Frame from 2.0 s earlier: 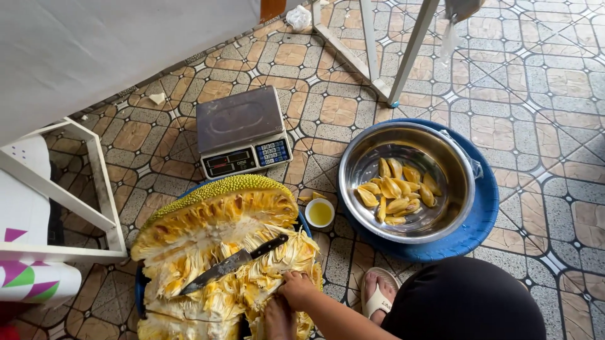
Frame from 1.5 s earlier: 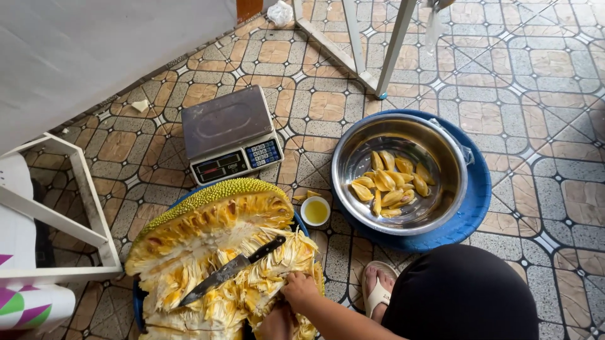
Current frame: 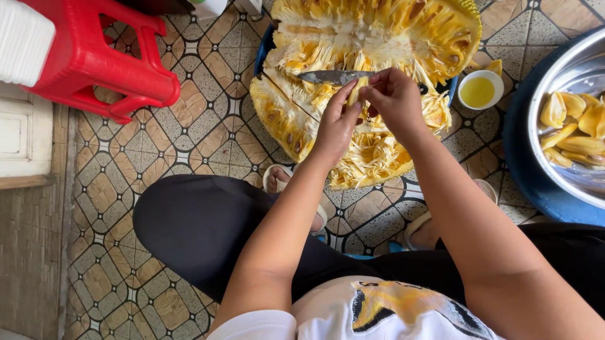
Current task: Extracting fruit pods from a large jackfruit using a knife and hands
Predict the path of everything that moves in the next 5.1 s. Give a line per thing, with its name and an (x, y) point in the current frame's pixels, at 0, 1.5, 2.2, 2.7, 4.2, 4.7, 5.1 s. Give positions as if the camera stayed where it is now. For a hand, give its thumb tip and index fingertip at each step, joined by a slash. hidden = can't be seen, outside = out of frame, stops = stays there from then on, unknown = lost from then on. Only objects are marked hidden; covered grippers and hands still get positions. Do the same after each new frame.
yellow jackfruit pod: (357, 92) (273, 101) (533, 121) hidden hidden hidden hidden
left hand: (358, 102)/(358, 79) (258, 90)/(265, 87) (375, 95)/(370, 88) (372, 152)/(382, 137) (373, 160)/(368, 155) (373, 162)/(372, 161) (371, 160)/(368, 160)
right hand: (361, 90)/(370, 85) (380, 78)/(371, 70) (530, 113)/(548, 109) (389, 140)/(395, 134) (368, 149)/(371, 149) (381, 134)/(379, 137) (389, 144)/(393, 145)

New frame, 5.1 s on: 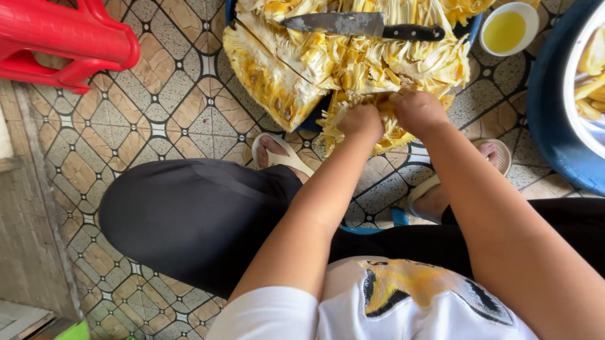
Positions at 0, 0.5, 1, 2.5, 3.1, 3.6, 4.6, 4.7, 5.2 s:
yellow jackfruit pod: hidden hidden hidden hidden (388, 106) (348, 94) outside hidden hidden
left hand: (371, 126)/(369, 125) (380, 123)/(375, 124) (390, 138)/(380, 133) (396, 141)/(383, 130) (383, 137)/(384, 119) (355, 89)/(345, 85) (388, 75)/(385, 70) (375, 89)/(378, 87) (395, 110)/(397, 104)
right hand: (393, 108)/(398, 109) (394, 106)/(401, 104) (399, 106)/(402, 100) (396, 105)/(405, 101) (395, 106)/(403, 102) (381, 103)/(373, 91) outside outside (424, 98)/(416, 96)

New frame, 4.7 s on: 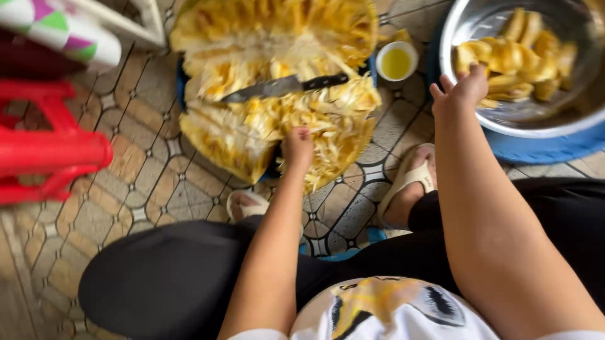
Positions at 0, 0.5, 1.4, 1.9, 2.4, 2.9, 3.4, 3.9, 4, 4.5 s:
left hand: (308, 134)/(310, 132) (330, 146)/(331, 142) (316, 167)/(318, 151) (322, 159)/(322, 146) (320, 147)/(321, 143) (319, 149)/(324, 146) stops
right hand: (471, 67)/(469, 69) (352, 131)/(345, 131) (336, 147)/(335, 143) (325, 146)/(333, 143) (326, 144)/(331, 135) (328, 144)/(329, 136) (336, 145)/(336, 142) (323, 143)/(327, 139) (324, 143)/(327, 140) (332, 143)/(334, 142)

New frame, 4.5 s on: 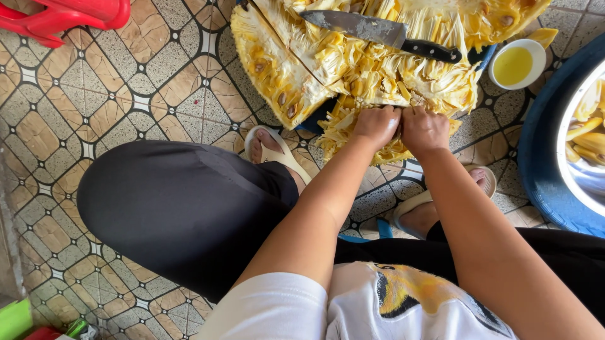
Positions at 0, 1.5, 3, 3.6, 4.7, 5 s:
yellow jackfruit pod: hidden hidden (383, 94) (374, 78) (523, 108) outside
left hand: (392, 119)/(395, 119) (388, 130)/(388, 125) (378, 83)/(381, 70) (370, 52)/(396, 57) (486, 110)/(461, 129) (390, 109)/(373, 82)
right hand: (406, 118)/(408, 118) (400, 136)/(403, 132) (422, 74)/(417, 73) (400, 106)/(386, 76) (569, 104)/(543, 102) outside

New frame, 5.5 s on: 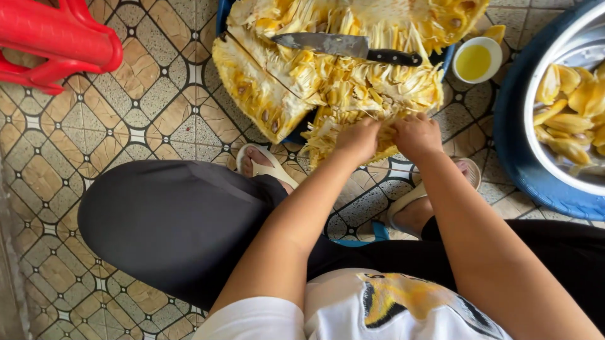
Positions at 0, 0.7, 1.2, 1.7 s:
left hand: (371, 147)/(374, 139) (383, 164)/(375, 153) (370, 151)/(369, 148) (366, 145)/(366, 150)
right hand: (393, 132)/(397, 131) (410, 135)/(405, 132) (394, 146)/(400, 139) (382, 146)/(382, 137)

